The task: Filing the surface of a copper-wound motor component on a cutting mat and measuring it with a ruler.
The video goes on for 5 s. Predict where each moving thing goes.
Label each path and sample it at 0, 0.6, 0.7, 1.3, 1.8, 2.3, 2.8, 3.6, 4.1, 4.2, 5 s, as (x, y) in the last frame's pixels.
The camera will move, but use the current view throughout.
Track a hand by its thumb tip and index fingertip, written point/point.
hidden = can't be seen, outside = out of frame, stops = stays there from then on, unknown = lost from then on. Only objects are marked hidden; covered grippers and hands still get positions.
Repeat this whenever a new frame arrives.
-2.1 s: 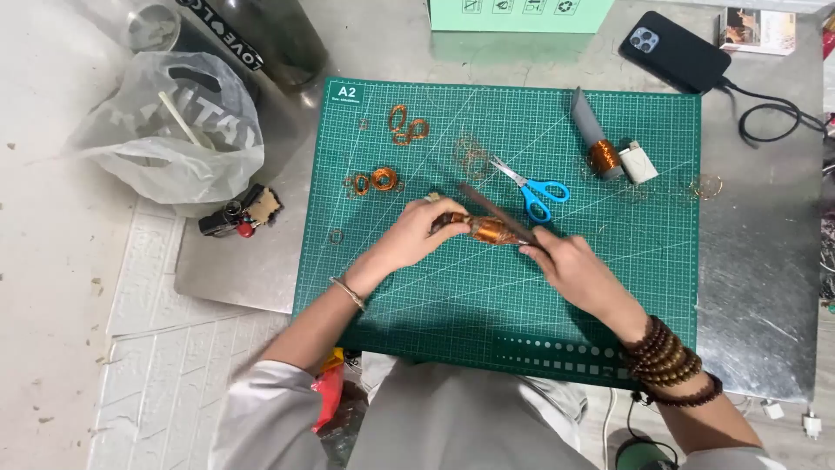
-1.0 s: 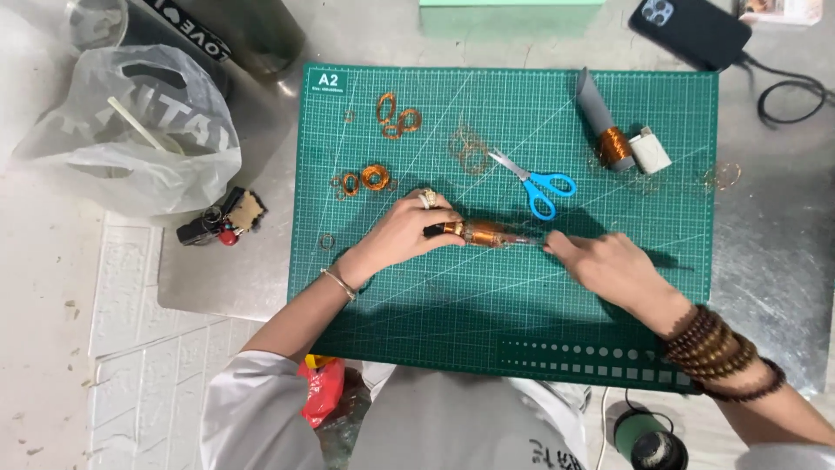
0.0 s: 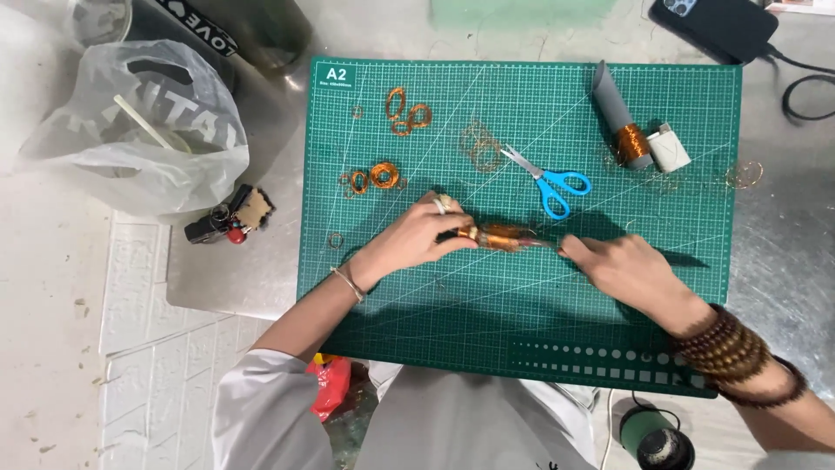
right hand: (592, 244)/(574, 252) (587, 247)/(562, 246) (580, 243)/(543, 233) (590, 245)/(550, 233) (581, 244)/(537, 231) (577, 243)/(545, 237) (591, 246)/(578, 256) (581, 247)/(576, 254) (582, 242)/(553, 238) (591, 248)/(565, 241) (587, 246)/(547, 230)

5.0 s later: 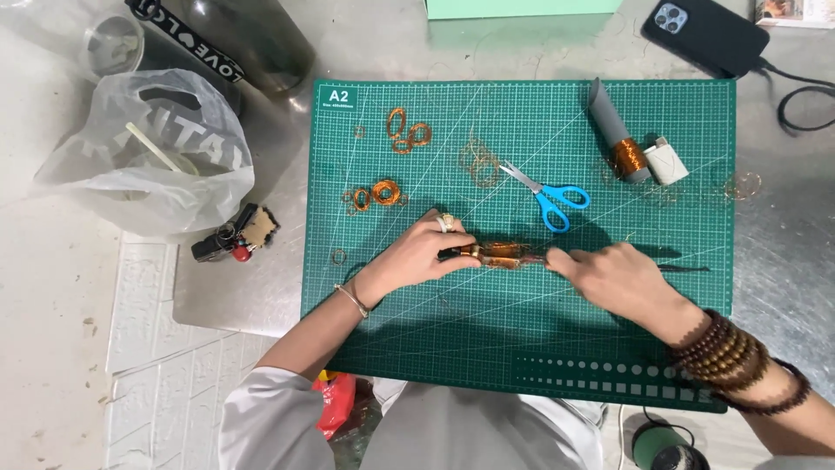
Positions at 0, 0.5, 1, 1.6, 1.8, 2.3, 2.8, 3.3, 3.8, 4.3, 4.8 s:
long flat metal file with black handle: (588, 262) (587, 265) (597, 270) (593, 260) (606, 262) (610, 261) (601, 264) (587, 261) stops
right hand: (588, 258)/(548, 243) (585, 259)/(554, 253) (582, 269)/(589, 273) (583, 252)/(567, 253) (600, 258)/(567, 250) (601, 258)/(572, 249) (598, 260)/(559, 246) (590, 257)/(546, 243) (589, 255)/(541, 241) (589, 255)/(546, 243) (585, 260)/(547, 246)

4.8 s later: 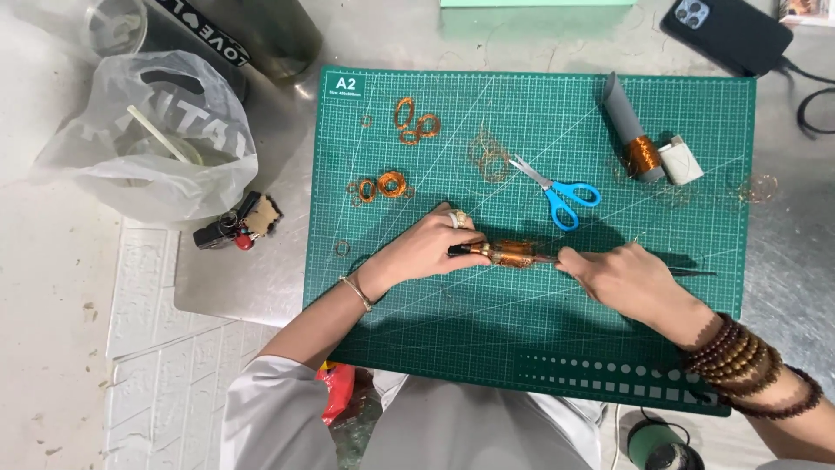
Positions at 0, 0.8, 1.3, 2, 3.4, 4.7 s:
copper-wound motor armature: (510, 253) (506, 249) (503, 247) (504, 251) (505, 247) (473, 231)
long flat metal file with black handle: (595, 264) (612, 268) (590, 260) (599, 263) (613, 262) (580, 250)
left hand: (490, 266)/(480, 243) (483, 260)/(483, 237) (482, 260)/(479, 237) (480, 261)/(483, 236) (481, 258)/(480, 236) (465, 240)/(447, 229)
right hand: (594, 258)/(556, 243) (588, 273)/(596, 276) (588, 253)/(561, 251) (581, 260)/(584, 270) (602, 269)/(608, 273) (586, 280)/(586, 242)

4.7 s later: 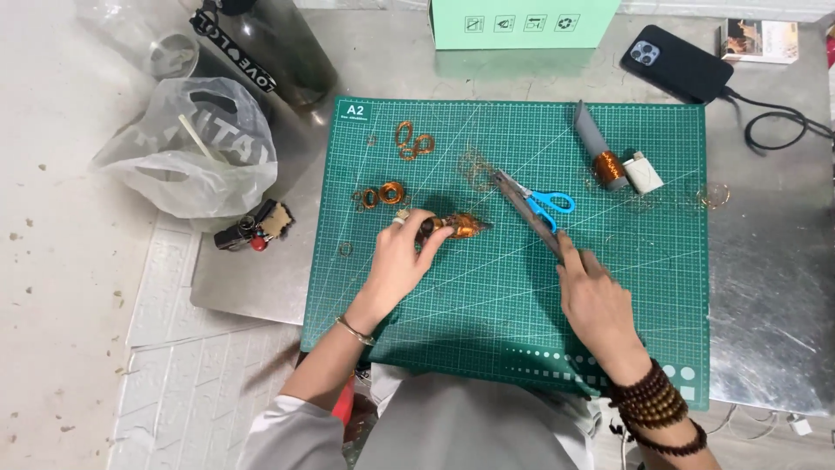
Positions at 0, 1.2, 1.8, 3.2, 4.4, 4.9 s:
left hand: (452, 233)/(437, 225) (533, 247)/(511, 199) (530, 294)/(542, 223) (645, 340)/(609, 247) (525, 248)/(523, 149) (578, 241)/(559, 144)
right hand: (561, 271)/(561, 238) (560, 236)/(515, 196) (542, 261)/(525, 201) (624, 200)/(540, 154) (566, 219)/(508, 182) (604, 205)/(515, 163)

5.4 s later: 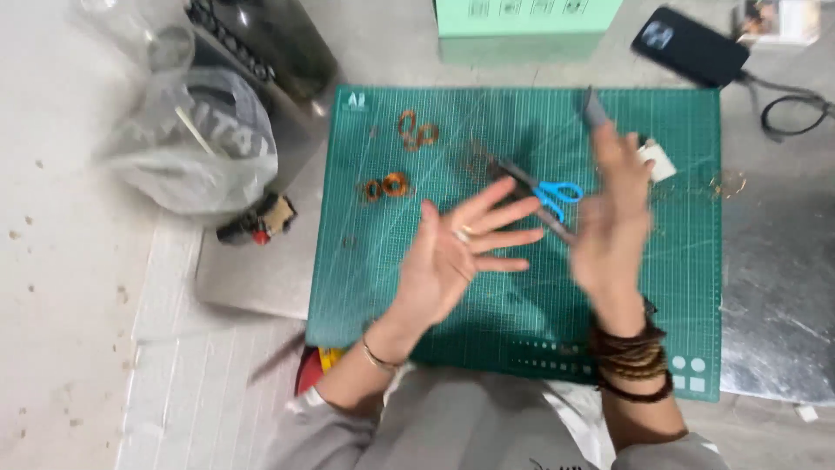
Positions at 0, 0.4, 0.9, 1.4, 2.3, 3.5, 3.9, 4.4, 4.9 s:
copper-wound motor armature: (468, 219) (468, 219) (472, 218) (484, 219) (487, 222) (498, 200) (526, 213) (517, 222) (468, 202)
long flat metal file with black handle: (565, 232) (565, 232) (576, 235) (581, 231) (544, 242) (561, 240) (579, 241) (556, 192) (496, 206)
loose tangle of thin copper wire: (478, 159) (478, 159) (486, 158) (492, 135) stops
left hand: (434, 202)/(517, 177) (455, 185)/(446, 148) (466, 245)/(450, 202) (461, 231)/(462, 174) (462, 219)/(467, 202) (480, 184)/(484, 169) (507, 200)/(512, 186) (501, 206)/(510, 186) (446, 190)/(464, 155)
right hand: (582, 205)/(584, 134) (596, 289)/(579, 249) (620, 300)/(627, 290) (608, 299)/(599, 299) (606, 295)/(612, 292) (602, 297)/(607, 307) (601, 295)/(604, 307) (538, 255)/(532, 257) (515, 281)/(500, 283)

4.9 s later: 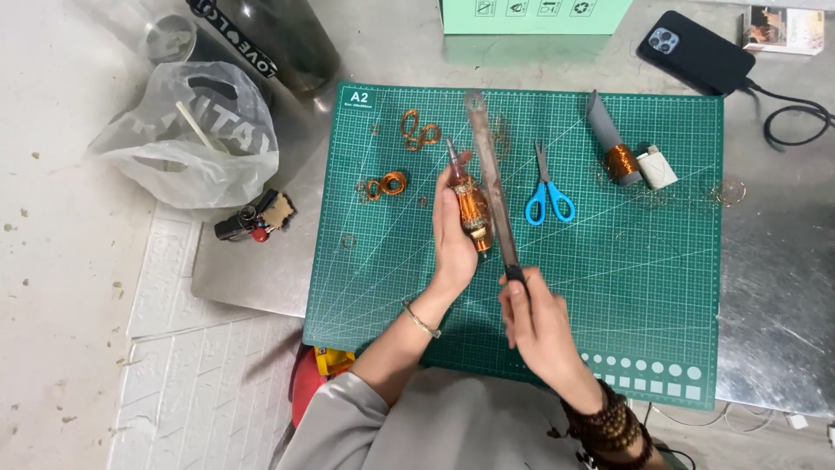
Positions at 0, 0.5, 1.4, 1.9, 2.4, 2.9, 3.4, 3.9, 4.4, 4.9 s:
copper-wound motor armature: (470, 204) (492, 207) (491, 219) (482, 221) (478, 230) (488, 233) (493, 238) (495, 233) (479, 220) (479, 228)
long flat metal file with black handle: (498, 209) (516, 203) (519, 202) (501, 213) (489, 215) (498, 213) (504, 214) (516, 220) (502, 219) (489, 220)
left hand: (448, 191)/(467, 156) (461, 207)/(487, 184) (452, 207)/(501, 196) (457, 217)/(496, 205) (449, 227)/(485, 222) (456, 222)/(494, 226) (463, 235)/(496, 230) (468, 229)/(500, 223) (444, 203)/(483, 197) (439, 195)/(477, 198)
right hand: (514, 284)/(499, 286) (520, 279)/(506, 301) (526, 277)/(508, 304) (519, 281)/(507, 309) (511, 282)/(503, 308) (513, 281)/(504, 304) (516, 282)/(507, 306) (526, 288)/(510, 318) (518, 292)/(510, 317) (513, 292)/(505, 311)

